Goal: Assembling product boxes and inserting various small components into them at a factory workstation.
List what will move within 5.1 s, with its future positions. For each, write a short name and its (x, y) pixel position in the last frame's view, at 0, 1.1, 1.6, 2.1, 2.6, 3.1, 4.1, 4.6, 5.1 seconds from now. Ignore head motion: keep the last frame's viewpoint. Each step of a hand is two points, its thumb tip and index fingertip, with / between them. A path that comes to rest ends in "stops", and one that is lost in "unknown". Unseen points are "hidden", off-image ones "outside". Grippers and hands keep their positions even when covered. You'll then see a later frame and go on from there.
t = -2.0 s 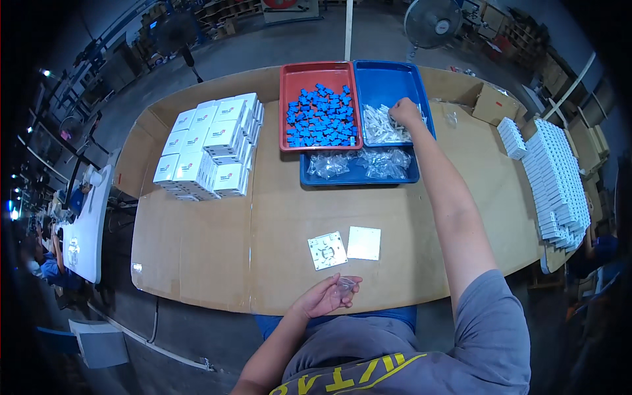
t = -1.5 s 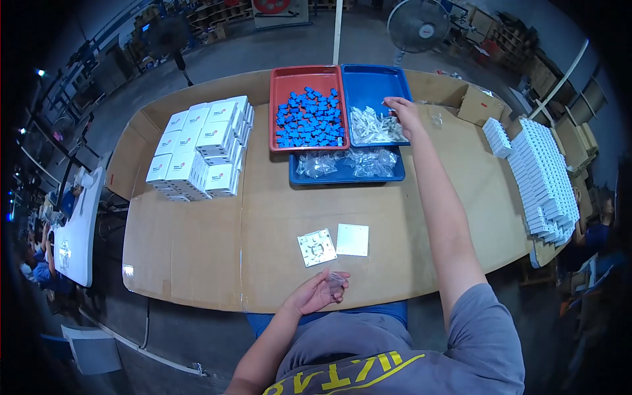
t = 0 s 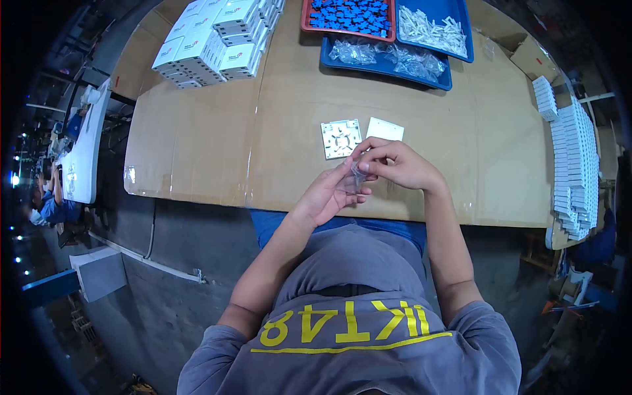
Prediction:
white plastic wall anchor: hidden hidden hidden (453, 36) (411, 105) (373, 172) (361, 193) (360, 195) (353, 192)
left hand: (344, 158)/(366, 166) (342, 158)/(371, 167) (344, 168)/(369, 176) (342, 170)/(367, 177) (347, 156)/(374, 162) (360, 164)/(380, 172) (359, 169)/(375, 171) (358, 171)/(375, 175) (346, 166)/(370, 172)
right hand: (364, 164)/(358, 166) (385, 111)/(378, 115) (433, 46)/(437, 43) (451, 32)/(450, 33) (416, 105)/(413, 100) (383, 167)/(379, 163) (367, 172)/(360, 180) (365, 173)/(356, 178) (435, 50)/(430, 46)

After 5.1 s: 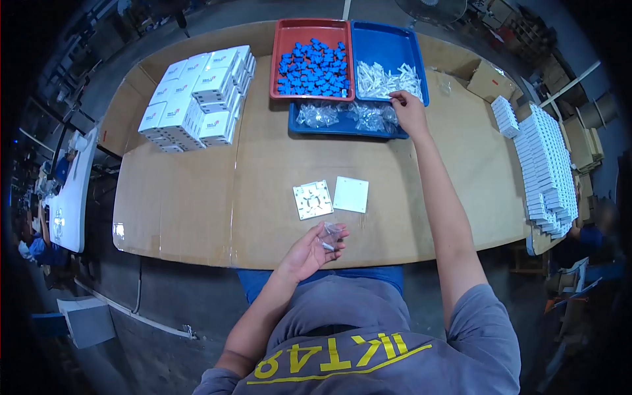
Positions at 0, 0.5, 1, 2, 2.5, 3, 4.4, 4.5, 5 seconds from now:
white plastic wall anchor: (328, 246) (323, 247) (323, 247) (324, 245) (321, 244) (327, 243) (334, 234) (335, 235) (329, 243)
small metal screw: hidden hidden hidden (403, 53) (375, 115) (347, 209) hidden hidden hidden
left hand: (319, 224)/(342, 226) (316, 227)/(337, 228) (318, 226)/(338, 228) (315, 225)/(338, 227) (310, 224)/(333, 222) (318, 222)/(339, 223) (327, 214)/(345, 214) (329, 214)/(346, 215) (323, 224)/(343, 223)
right hand: (393, 100)/(389, 97) (390, 84)/(389, 83) (389, 82)/(386, 83) (409, 56)/(401, 53) (384, 117)/(375, 112) (343, 211)/(342, 207) (334, 215)/(330, 223) (334, 215)/(330, 223) (379, 106)/(376, 104)

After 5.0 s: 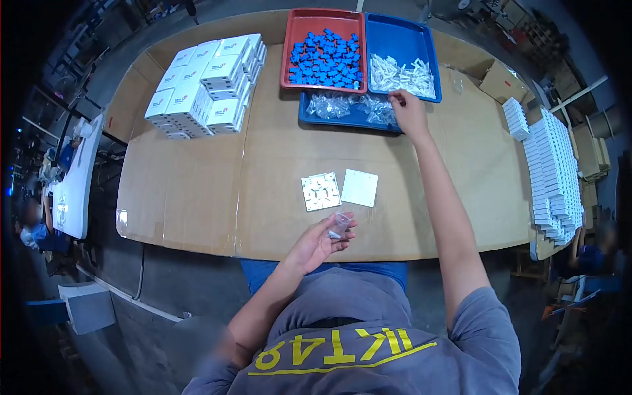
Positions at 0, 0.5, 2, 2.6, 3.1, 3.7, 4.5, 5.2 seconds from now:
white plastic wall anchor: hidden hidden (358, 209) (338, 236) hidden hidden hidden hidden
right hand: (389, 99)/(387, 97) (390, 78)/(389, 76) (363, 209)/(363, 203) (345, 225)/(339, 228) (343, 220)/(338, 227) (368, 153)/(364, 153) (395, 89)/(395, 84) (436, 139)/(434, 136)

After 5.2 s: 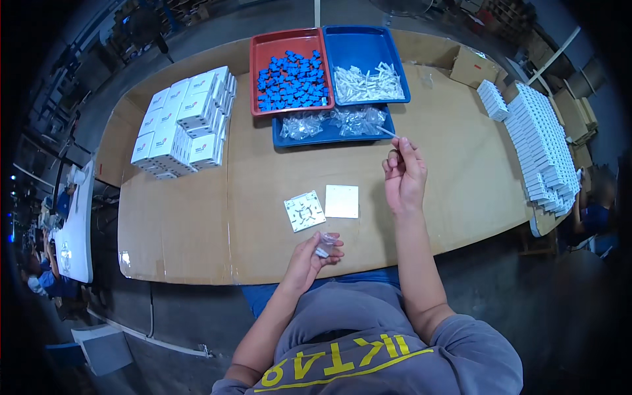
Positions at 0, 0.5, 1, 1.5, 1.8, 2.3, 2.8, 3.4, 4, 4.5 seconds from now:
thin white plastic pin: (387, 132) (334, 220) (328, 242) hidden hidden hidden hidden hidden hidden hidden
left hand: (315, 236)/(333, 237) (306, 233)/(326, 227) (317, 237)/(334, 236) (317, 235)/(335, 240) (326, 240)/(339, 242) (320, 239)/(319, 234) (304, 234)/(305, 232) (302, 235)/(303, 233) (307, 236)/(308, 231) (314, 238)/(313, 234)
right hand: (405, 141)/(403, 138) (345, 212)/(346, 208) (330, 236)/(328, 234) (333, 246)/(331, 243) (335, 238)/(335, 236) (330, 236)/(327, 222) (323, 232)/(322, 229) stops

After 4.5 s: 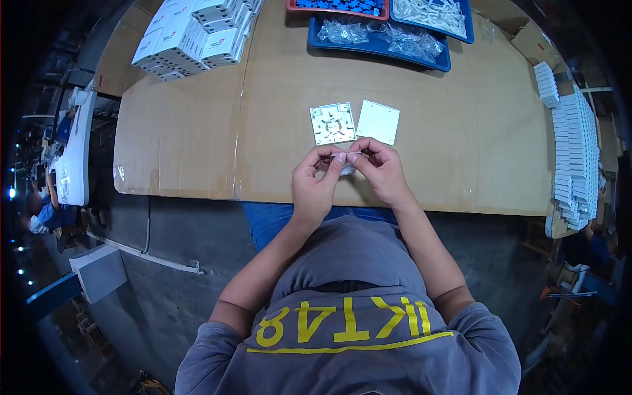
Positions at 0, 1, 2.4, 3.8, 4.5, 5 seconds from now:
small clear plastic bag: (347, 163) (349, 164) (359, 153) (347, 154) (350, 151) (341, 154)
right hand: (350, 154)/(349, 151) (364, 167)/(360, 162) (357, 160)/(351, 140) (351, 160)/(351, 144) stops

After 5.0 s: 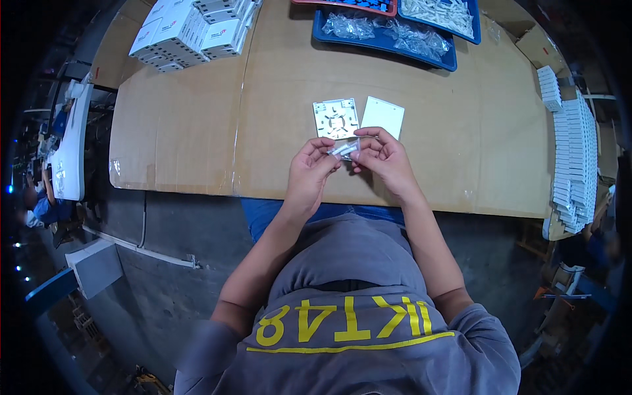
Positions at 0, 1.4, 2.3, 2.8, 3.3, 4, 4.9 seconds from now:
small clear plastic bag: (345, 150) (345, 154) (339, 121) (338, 121) (338, 122) (338, 126) (342, 126)
left hand: (335, 154)/(333, 142) (339, 154)/(340, 142) (328, 128)/(330, 115) (329, 127)/(326, 121) (326, 130)/(328, 125) (332, 147)/(326, 132) (338, 152)/(322, 111)
right hand: (356, 153)/(355, 136) (356, 155)/(358, 142) (353, 121)/(354, 111) (350, 123)/(353, 118) (353, 124)/(354, 121) (358, 126)/(358, 124) outside

